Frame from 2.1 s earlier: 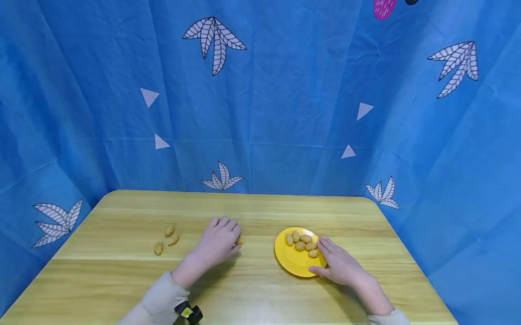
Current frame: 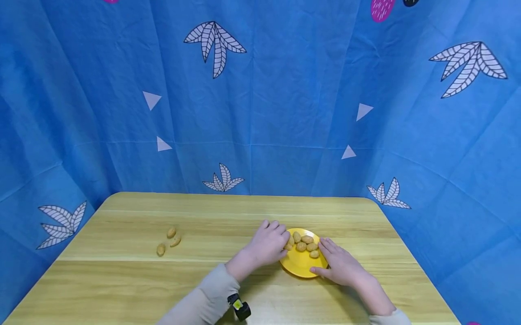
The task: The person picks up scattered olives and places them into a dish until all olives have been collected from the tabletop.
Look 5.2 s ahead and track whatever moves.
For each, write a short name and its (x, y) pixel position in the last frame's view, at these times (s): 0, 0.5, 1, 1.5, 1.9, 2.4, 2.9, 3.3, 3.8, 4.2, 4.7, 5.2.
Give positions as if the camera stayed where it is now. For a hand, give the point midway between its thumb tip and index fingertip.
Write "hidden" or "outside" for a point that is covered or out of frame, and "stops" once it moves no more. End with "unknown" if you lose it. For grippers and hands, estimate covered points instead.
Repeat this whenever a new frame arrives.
left hand: (287, 245) (291, 248) (292, 248) (294, 245) (294, 244) (291, 246) (282, 248) (269, 251) (253, 250) (243, 250) (226, 248) (213, 244)

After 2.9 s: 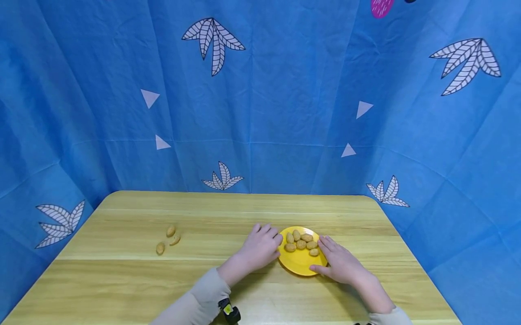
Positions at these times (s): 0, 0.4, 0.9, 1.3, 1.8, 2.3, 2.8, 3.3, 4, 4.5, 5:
left hand: (282, 246) (268, 249) (252, 249) (242, 248) (225, 246) (212, 242) (199, 241) (186, 238) (179, 238) stops

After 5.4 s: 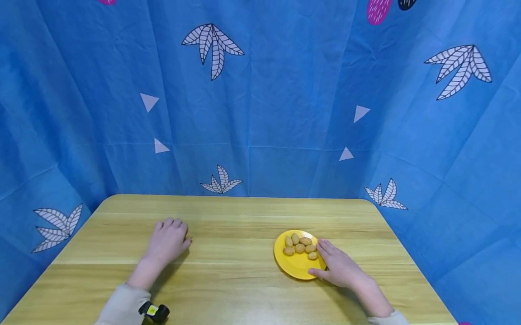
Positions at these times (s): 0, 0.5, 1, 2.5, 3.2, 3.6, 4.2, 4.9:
yellow-brown olive: (189, 238) (201, 236) (213, 233) (269, 242) (291, 251) (303, 256) stops
left hand: (191, 236) (202, 234) (215, 231) (271, 237) (296, 248) (303, 253) (307, 251) (306, 250)

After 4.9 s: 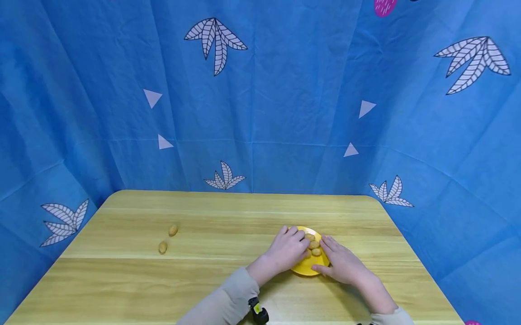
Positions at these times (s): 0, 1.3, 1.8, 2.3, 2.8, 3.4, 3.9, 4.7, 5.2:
left hand: (310, 247) (279, 252) (261, 251) (245, 251) (225, 248) (198, 242) (183, 237) (169, 244) (169, 247)

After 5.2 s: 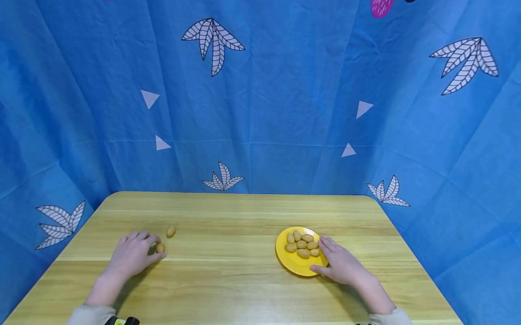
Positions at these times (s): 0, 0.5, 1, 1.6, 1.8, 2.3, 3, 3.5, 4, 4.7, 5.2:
yellow-brown olive: (160, 247) (161, 247) (165, 246) (176, 245) (182, 244) (197, 242) (221, 239) (239, 238) (253, 239) (269, 244) (281, 249)
left hand: (167, 249) (167, 248) (172, 248) (182, 247) (186, 246) (202, 245) (225, 241) (243, 239) (255, 241) (271, 247) (285, 250)

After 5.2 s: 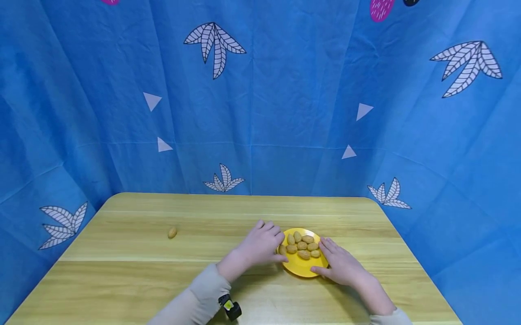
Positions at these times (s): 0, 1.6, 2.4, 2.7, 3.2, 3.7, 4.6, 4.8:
yellow-brown olive: (282, 250) (294, 255) stops
left hand: (286, 251) (296, 254) (292, 253) (290, 251) (285, 243) (272, 232) (230, 214) (218, 211)

